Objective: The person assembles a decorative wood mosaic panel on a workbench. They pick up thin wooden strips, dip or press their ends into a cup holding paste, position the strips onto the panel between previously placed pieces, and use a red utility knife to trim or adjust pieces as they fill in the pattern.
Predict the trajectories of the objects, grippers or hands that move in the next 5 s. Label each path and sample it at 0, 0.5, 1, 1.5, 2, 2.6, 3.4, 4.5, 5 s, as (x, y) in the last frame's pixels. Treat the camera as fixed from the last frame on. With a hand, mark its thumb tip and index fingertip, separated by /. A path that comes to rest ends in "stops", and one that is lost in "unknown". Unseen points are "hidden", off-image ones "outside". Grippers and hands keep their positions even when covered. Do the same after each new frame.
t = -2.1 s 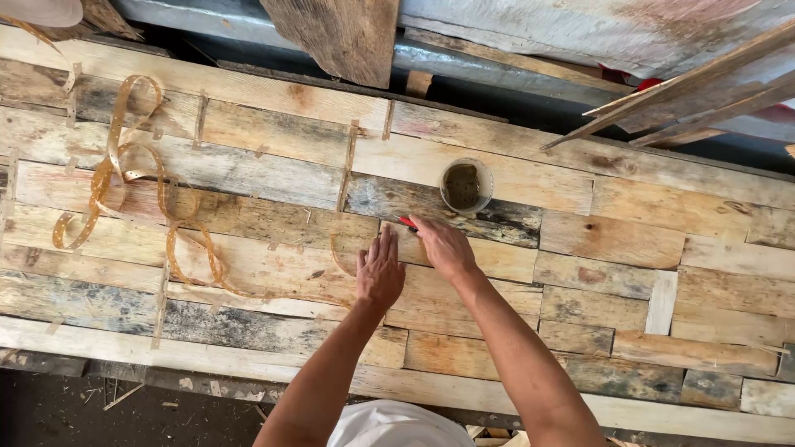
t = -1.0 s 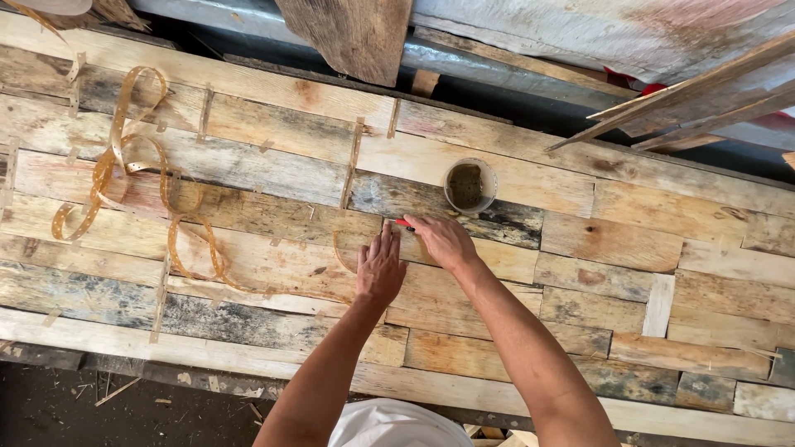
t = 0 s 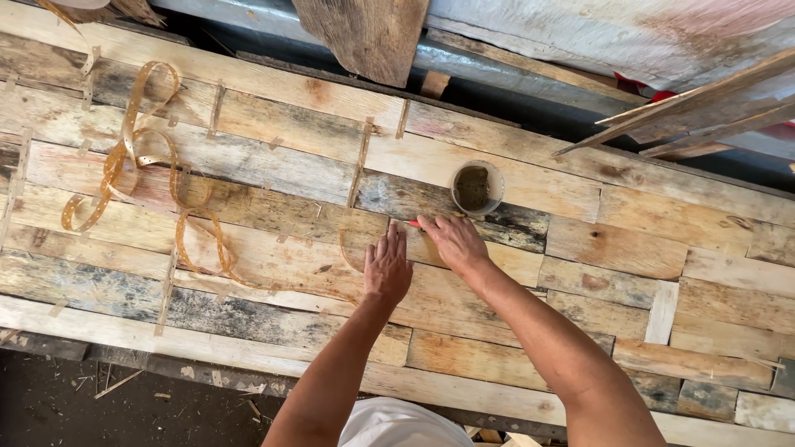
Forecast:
red utility knife: (416, 225) (426, 230) (412, 225) (411, 224) (414, 227) (413, 223) (420, 224) (428, 240) (429, 240)
left hand: (408, 262)/(399, 228) (409, 263)/(398, 227) (410, 261)/(399, 227) (410, 262)/(399, 227) (410, 261)/(399, 227) (409, 260)/(398, 225) (410, 258)/(399, 224) (392, 258)/(383, 232) (393, 258)/(386, 233)
right hand: (451, 234)/(421, 215) (462, 244)/(435, 222) (441, 239)/(418, 216) (439, 238)/(417, 216) (438, 232)/(419, 219) (440, 236)/(418, 215) (434, 238)/(425, 215) (440, 259)/(436, 234) (438, 257)/(434, 233)

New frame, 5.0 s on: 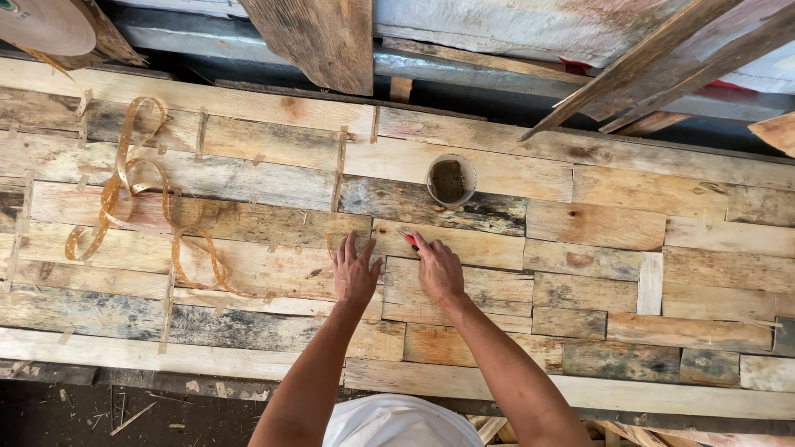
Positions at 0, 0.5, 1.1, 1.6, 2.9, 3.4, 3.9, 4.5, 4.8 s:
left hand: (381, 262)/(372, 238) (382, 260)/(374, 238) (383, 262)/(362, 234) (370, 254)/(366, 243) (372, 250)/(373, 236) (376, 256)/(381, 220) (377, 257)/(379, 213) (381, 240)/(377, 213) (382, 242)/(376, 213)

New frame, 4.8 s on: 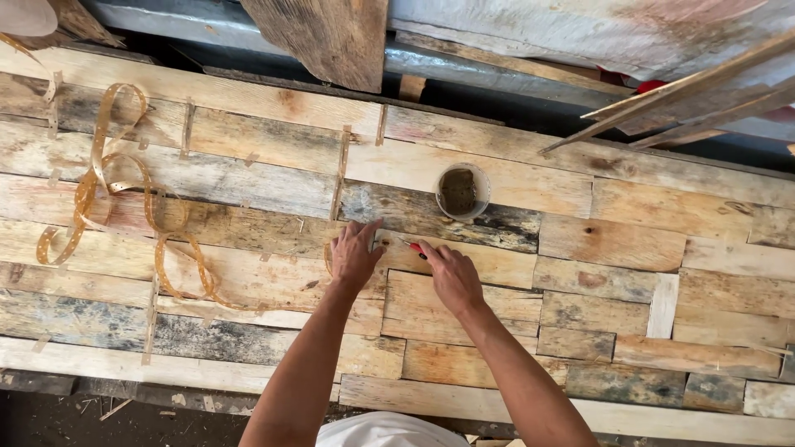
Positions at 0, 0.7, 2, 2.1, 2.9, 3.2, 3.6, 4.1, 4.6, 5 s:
red utility knife: (417, 250) (400, 233) (403, 234) (407, 235) (432, 261) (431, 264) (431, 262) (441, 267) (457, 294) (469, 305)
left hand: (385, 251)/(380, 219) (386, 249)/(379, 218) (385, 249)/(380, 218) (385, 249)/(379, 218) (384, 247)/(380, 215) (369, 242)/(384, 213) (383, 251)/(382, 213) (381, 250)/(382, 214) (367, 259)/(370, 250) (365, 299)/(363, 300)
right hand: (435, 261)/(424, 242) (423, 242)/(404, 225) (438, 243)/(408, 225) (441, 244)/(412, 225) (438, 273)/(435, 257) (438, 275)/(435, 255) (436, 276)/(434, 256) (447, 276)/(442, 260) (456, 301)/(460, 287) (472, 309)/(477, 298)

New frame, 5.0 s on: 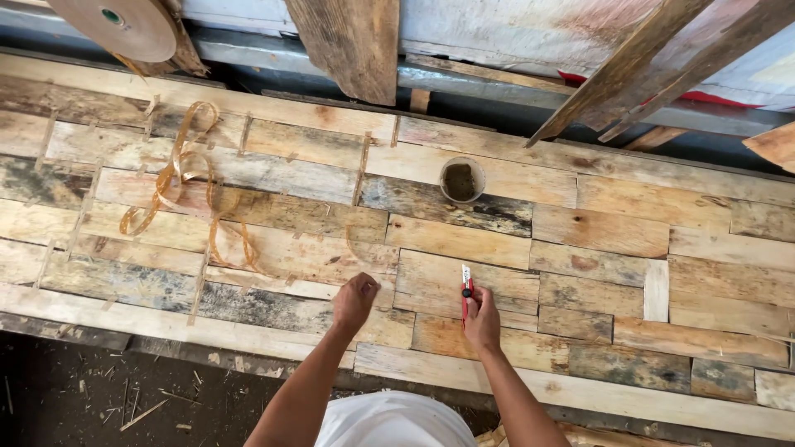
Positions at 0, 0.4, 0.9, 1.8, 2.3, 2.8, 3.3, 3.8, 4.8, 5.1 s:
red utility knife: (467, 293) (467, 294) (464, 317) stops
short piece of brown tape: hidden hidden hidden hidden hidden hidden (441, 235) (469, 189) (470, 197) (472, 197)
left hand: (374, 283)/(372, 285) (351, 261)/(345, 267) (352, 257)/(347, 263) (394, 297)/(388, 289) (403, 280)/(410, 293) (406, 265)/(413, 281) (433, 237)/(434, 241) (446, 199)/(446, 198) (446, 199)/(442, 189) (450, 200)/(443, 186)
right hand: (469, 297)/(474, 288) (456, 301)/(459, 298) (390, 306)/(394, 302) (414, 284)/(411, 279) (448, 269)/(440, 265) (425, 263)/(424, 262) (447, 226)/(450, 225) (469, 192)/(473, 185) (454, 196)/(474, 190) (454, 196)/(477, 193)

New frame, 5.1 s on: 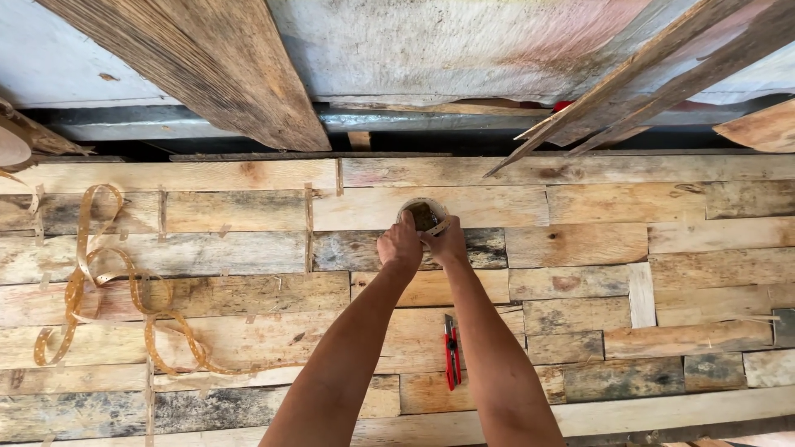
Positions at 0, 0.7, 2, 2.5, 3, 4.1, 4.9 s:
short piece of brown tape: (436, 228) (430, 221) (400, 268) (392, 284) (379, 298) (356, 309) (350, 304)
left hand: (413, 238)/(402, 222) (414, 243)/(407, 231) (376, 296)/(376, 286) (372, 317)/(373, 307) (373, 329)/(367, 321) (359, 342)/(362, 346) (353, 334)/(354, 341)
right hand: (417, 232)/(440, 221) (419, 231)/(443, 227) (421, 240)/(426, 239) (414, 247)/(418, 249) (388, 273)/(393, 273) (353, 276)/(357, 277) (346, 273)/(353, 270)

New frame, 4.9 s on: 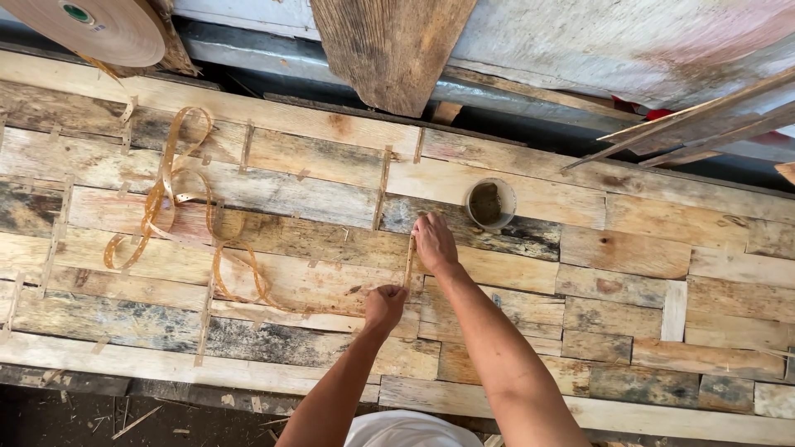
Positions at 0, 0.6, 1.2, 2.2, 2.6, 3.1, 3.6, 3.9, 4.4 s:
right hand: (413, 230)/(419, 229) (419, 223)/(424, 220) (410, 232)/(423, 232) (410, 237)/(427, 231) (407, 241)/(426, 233) (411, 240)/(426, 250) (409, 245)/(426, 248) (408, 248)/(425, 249) (405, 262)/(425, 248)

